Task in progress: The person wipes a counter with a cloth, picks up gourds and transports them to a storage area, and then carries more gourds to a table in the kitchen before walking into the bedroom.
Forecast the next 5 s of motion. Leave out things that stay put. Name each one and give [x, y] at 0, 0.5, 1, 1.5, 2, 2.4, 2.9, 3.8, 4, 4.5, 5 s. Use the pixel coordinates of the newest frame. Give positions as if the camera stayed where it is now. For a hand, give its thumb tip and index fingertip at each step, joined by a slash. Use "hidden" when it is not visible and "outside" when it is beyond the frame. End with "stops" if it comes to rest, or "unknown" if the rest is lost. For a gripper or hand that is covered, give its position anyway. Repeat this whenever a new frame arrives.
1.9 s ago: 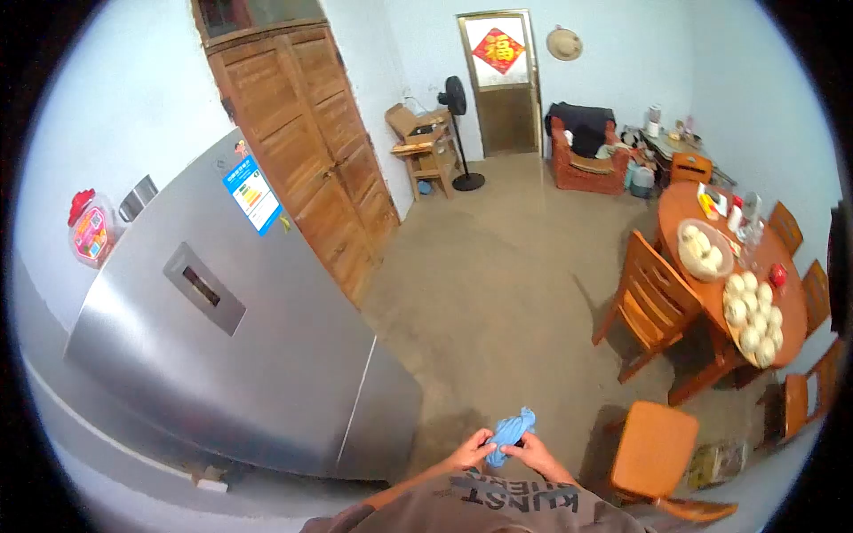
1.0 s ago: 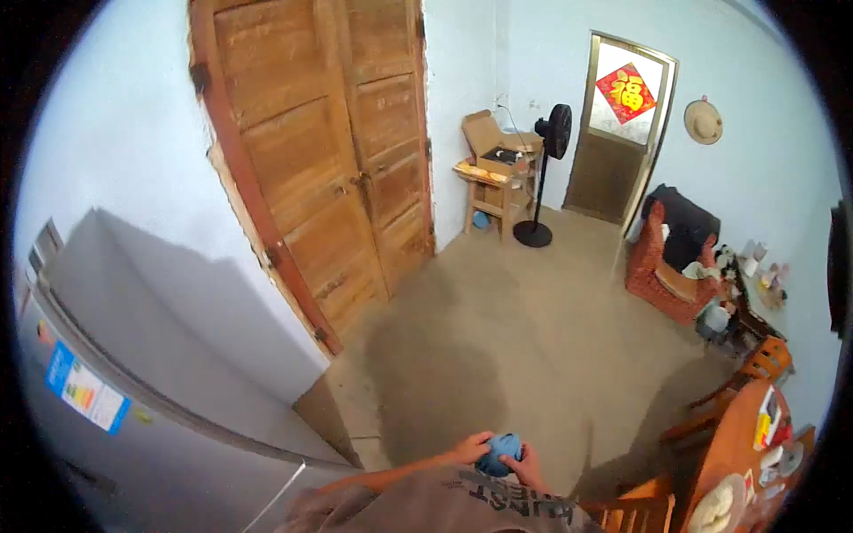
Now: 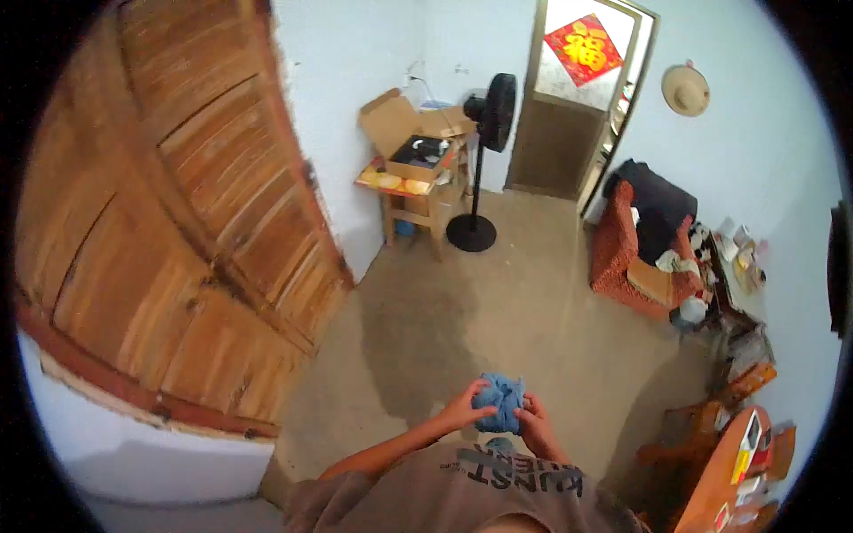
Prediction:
blue cloth: [498, 402] [532, 319] [584, 265] [619, 257] [665, 216] [643, 214] [605, 179] [590, 119] stops
left hand: [490, 400]/[482, 380] [519, 326]/[516, 322] [546, 254]/[544, 253] [598, 224]/[597, 224] [641, 186]/[642, 185] [632, 199]/[626, 201] [593, 173]/[589, 167] [588, 116]/[590, 122] [590, 104]/[590, 108] [576, 98]/[575, 99] [574, 104]/[574, 104]
right hand: [518, 407]/[517, 390] [540, 300]/[539, 291] [608, 268]/[608, 267] [646, 276]/[651, 283] [693, 245]/[697, 249] [664, 221]/[664, 229] [617, 181]/[623, 178] [591, 118]/[590, 121] [593, 113]/[593, 115] stops

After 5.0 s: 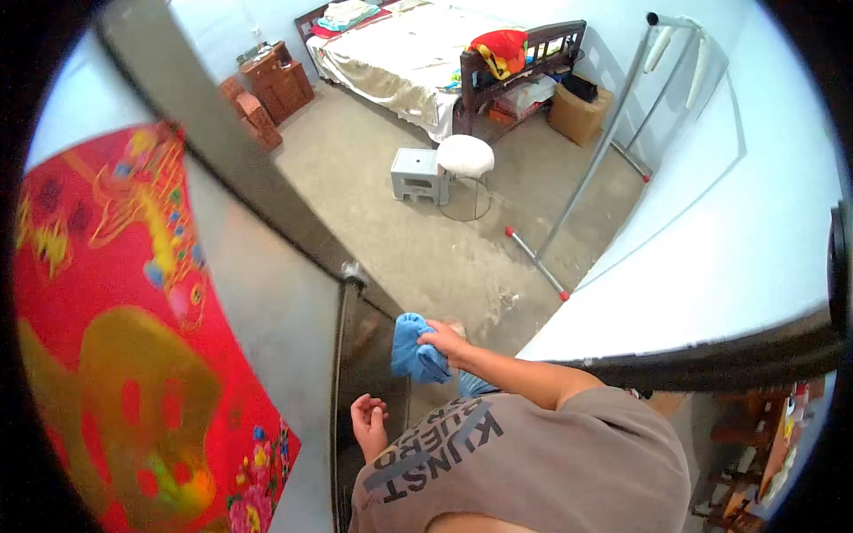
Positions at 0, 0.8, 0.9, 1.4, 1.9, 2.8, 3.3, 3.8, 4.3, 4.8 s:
blue cloth: [417, 349] [393, 211] [388, 208] [330, 198] [276, 186] [188, 275] [196, 318] [186, 339] [188, 292] [186, 292]
metal door with red decoration: [327, 413] [209, 363] [202, 365] [225, 435] [169, 356] stops
left hand: [375, 404]/[369, 393] [245, 290]/[241, 291] [237, 294]/[232, 297] [222, 311]/[220, 314] [255, 243]/[255, 246] [186, 285]/[180, 295] [208, 305]/[200, 314] [193, 330]/[185, 338] [195, 284]/[187, 289] [195, 283]/[183, 289]
right hand: [419, 337]/[412, 325] [399, 202]/[395, 198] [394, 200]/[391, 197] [335, 183]/[335, 185] [278, 172]/[276, 178] [185, 266]/[187, 271] [199, 302]/[191, 311] [189, 329]/[182, 336] [193, 281]/[185, 286] [168, 297]/[162, 289]

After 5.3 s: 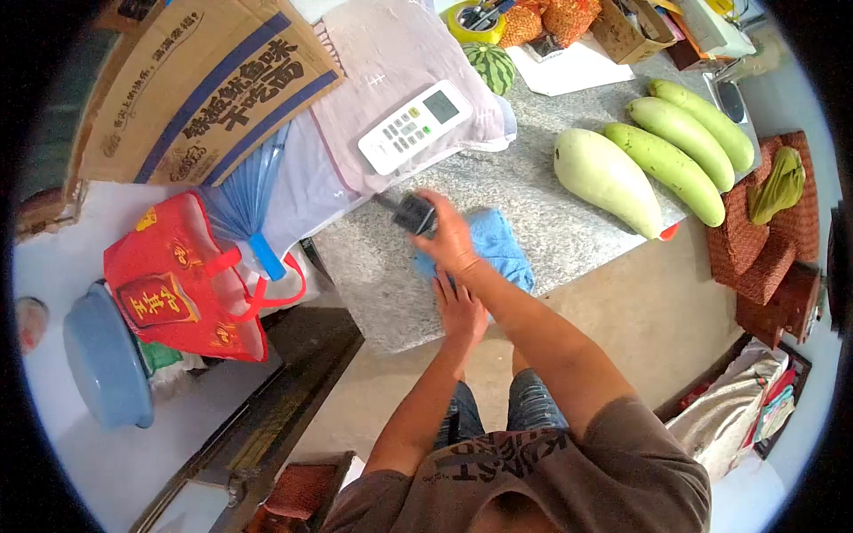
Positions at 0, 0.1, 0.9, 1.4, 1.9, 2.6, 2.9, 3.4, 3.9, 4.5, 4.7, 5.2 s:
blue cloth: [485, 251] [487, 253] [475, 259] [474, 260] [474, 260] [471, 246] [477, 201] [487, 260] [480, 265] stops
black speaker with strap: [414, 213] [392, 222] [389, 31] [379, 43] [354, 8] [359, 16] stops
plump pale green gourd: [606, 180] [606, 180] [606, 180] [606, 180] [606, 180] [606, 180] [606, 180] [606, 180] [601, 178] [585, 226] [588, 232] [604, 237]
left hand: [489, 293]/[473, 262] [495, 296]/[475, 262] [487, 297]/[474, 264] [486, 297]/[473, 264] [486, 297]/[473, 263] [465, 265]/[454, 234] [472, 219]/[460, 189] [477, 282]/[467, 250] [589, 291]/[575, 260] [604, 273]/[593, 262] [609, 274]/[600, 266] [637, 273]/[628, 271]
right hand: [416, 231]/[424, 190] [399, 239]/[400, 198] [349, 8]/outside [339, 32]/outside [335, 21]/outside [475, 264]/[467, 231] [480, 216]/[473, 186] [592, 255]/[613, 226] [628, 250]/[656, 207] [617, 309]/[627, 273] [655, 279]/[660, 259] [711, 216]/[723, 170]

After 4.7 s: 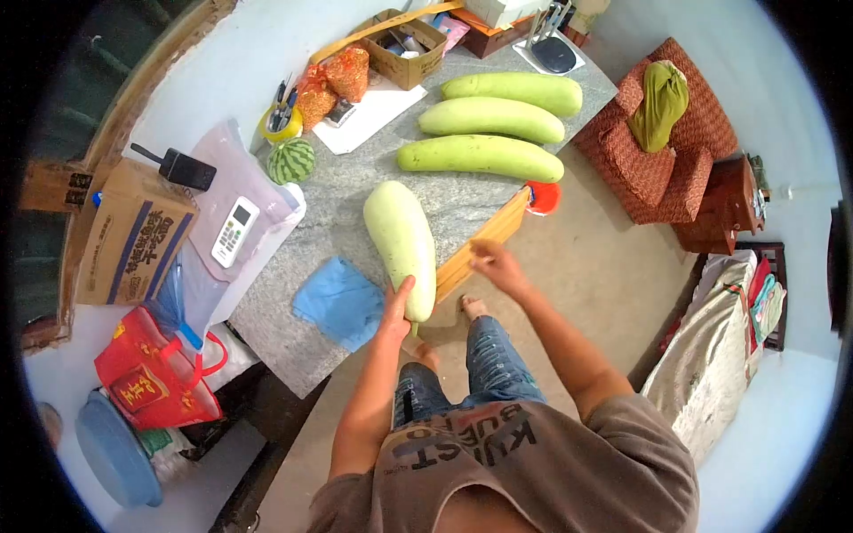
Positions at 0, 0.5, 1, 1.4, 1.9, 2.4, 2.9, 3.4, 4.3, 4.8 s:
plump pale green gourd: [401, 247] [419, 240] [433, 231] [441, 225] [444, 216] [462, 277] [434, 433] outside outside outside
long green speckled gourd: [480, 155] [469, 155] [470, 164] [460, 173] [463, 177] [492, 235] [456, 350] [372, 470] outside outside
left hand: [412, 274]/[416, 269] [440, 262]/[445, 263] [469, 247]/[455, 249] [484, 233]/[455, 240] [469, 220]/[427, 227] [463, 286]/[467, 279] [446, 457]/[431, 432] outside outside outside
right hand: [470, 260]/[474, 240] [534, 174]/[524, 127] [519, 192]/[513, 144] [505, 207]/[502, 159] [471, 187]/[466, 141] [508, 222]/[484, 215] [460, 363]/[454, 361] [366, 503]/[374, 496] outside outside

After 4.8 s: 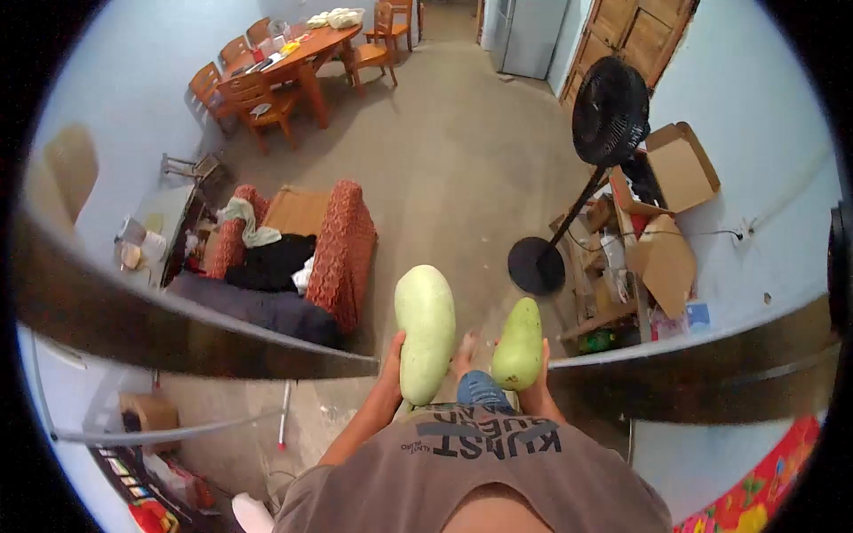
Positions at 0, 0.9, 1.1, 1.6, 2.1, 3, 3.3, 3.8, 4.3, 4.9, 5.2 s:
plump pale green gourd: [425, 332] [425, 81] [429, 61] [447, 24] [446, 0] outside outside outside outside stops
long green speckled gourd: [520, 344] [473, 88] [473, 71] [475, 32] [465, 4] outside outside outside outside stops
left hand: [401, 325]/[434, 329] [414, 76]/[428, 85] [420, 55]/[434, 64] [440, 18]/[448, 28] outside/[446, 3] outside outside outside outside stops
right hand: [548, 336]/[517, 325] [490, 79]/[477, 82] [489, 63]/[476, 68] [487, 27]/[478, 31] outside/[468, 2] outside outside outside outside stops

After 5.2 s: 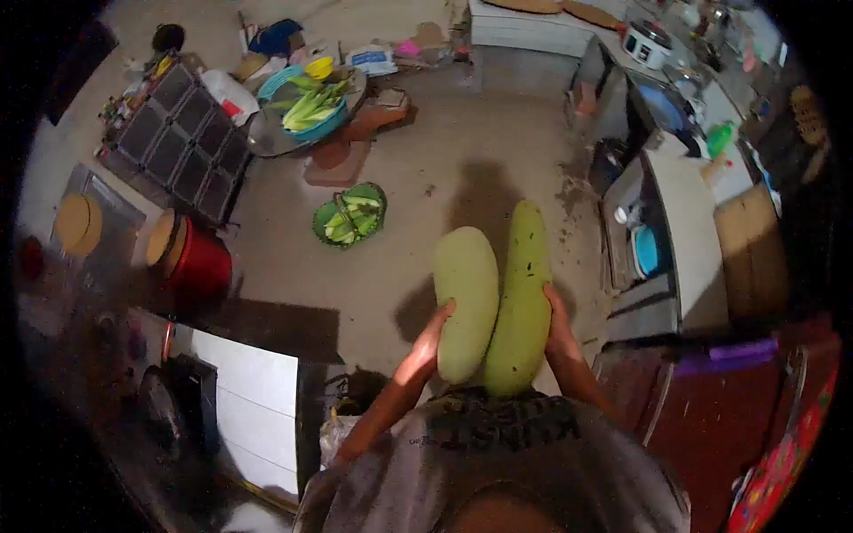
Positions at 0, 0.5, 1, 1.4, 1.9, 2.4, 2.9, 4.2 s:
plump pale green gourd: [465, 302] [479, 175] [438, 93] [435, 57] [422, 34] [393, 23] [387, 5] [331, 7]
long green speckled gourd: [522, 301] [522, 183] [479, 100] [469, 67] [445, 36] [410, 19] [403, 8] [342, 10]
left hand: [444, 301]/[463, 301] [472, 166]/[485, 179] [430, 86]/[445, 96] [430, 51]/[442, 60] [417, 29]/[425, 36] [388, 19]/[396, 26] [383, 3]/[390, 7] [328, 5]/[332, 9]
right hand: [544, 284]/[521, 282] [540, 163]/[521, 171] [491, 83]/[479, 91] [478, 53]/[469, 62] [449, 25]/[442, 34] [410, 10]/[406, 18] [403, 2]/[399, 9] [341, 5]/[340, 10]

